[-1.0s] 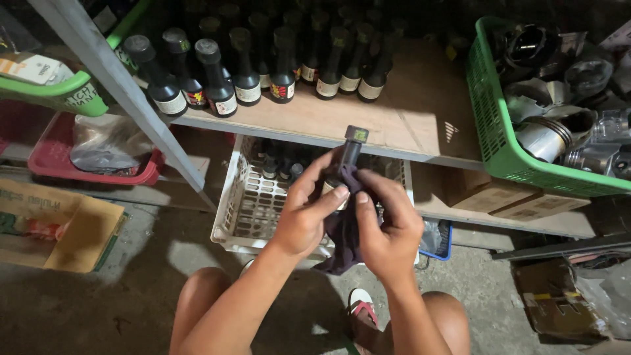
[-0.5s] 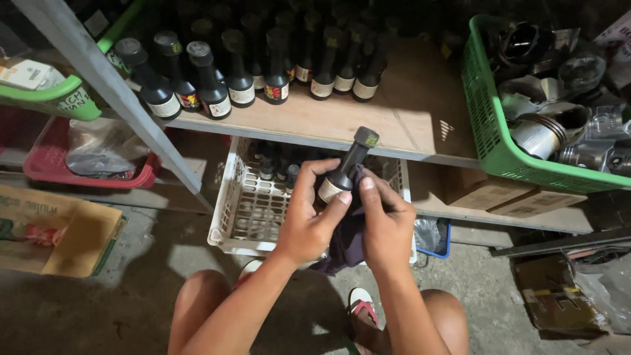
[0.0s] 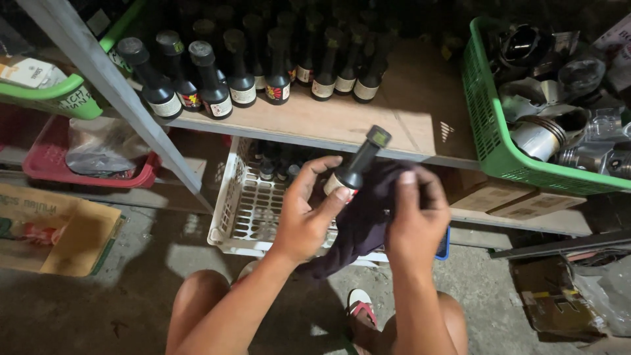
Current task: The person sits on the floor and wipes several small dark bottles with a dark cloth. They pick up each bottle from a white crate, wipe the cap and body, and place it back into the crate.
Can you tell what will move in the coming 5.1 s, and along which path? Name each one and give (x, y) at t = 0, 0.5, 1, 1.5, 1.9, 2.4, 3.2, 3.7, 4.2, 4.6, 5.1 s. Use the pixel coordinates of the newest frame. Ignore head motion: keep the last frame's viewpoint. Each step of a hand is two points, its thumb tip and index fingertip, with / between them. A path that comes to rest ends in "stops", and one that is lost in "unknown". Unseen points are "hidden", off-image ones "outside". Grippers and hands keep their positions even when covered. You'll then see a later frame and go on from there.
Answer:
small dark bottle with label: (350, 174) (354, 181) (362, 183) (358, 183) (358, 183) (363, 186) (365, 194) (368, 196) (361, 194) (367, 199) (362, 195)
dark purple cloth: (361, 222) (345, 242) (349, 239) (348, 237) (350, 235) (351, 235) (365, 227) (352, 239) stops
left hand: (350, 194)/(343, 164) (360, 200)/(346, 171) (360, 206)/(350, 177) (359, 206)/(344, 178) (357, 205)/(345, 178) (362, 212)/(355, 182) (370, 213)/(356, 189) (352, 196)/(359, 205) (357, 210)/(353, 188) (352, 201)/(356, 194) (359, 208)/(357, 190)
right hand: (405, 176)/(400, 174) (367, 187)/(367, 179) (377, 184)/(381, 171) (378, 182)/(383, 160) (390, 182)/(387, 166) (381, 189)/(394, 164) (388, 180)/(404, 158) (384, 182)/(399, 157) (371, 188)/(390, 163) (379, 189)/(397, 160) (371, 188)/(387, 166)

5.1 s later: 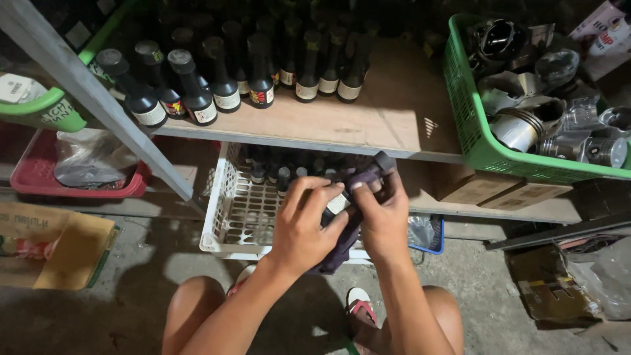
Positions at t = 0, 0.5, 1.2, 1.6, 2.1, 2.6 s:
small dark bottle with label: (350, 193) (355, 191) (349, 179) (353, 180) (353, 182) (342, 191)
left hand: (347, 206)/(343, 187) (353, 209)/(340, 178) (350, 207)/(339, 174) (356, 209)/(342, 173) (356, 209)/(340, 176) (344, 210)/(339, 168)
right hand: (359, 186)/(374, 164) (374, 186)/(376, 160) (365, 179)/(357, 172) (376, 173)/(360, 175) (376, 176)/(357, 175) (364, 186)/(349, 177)

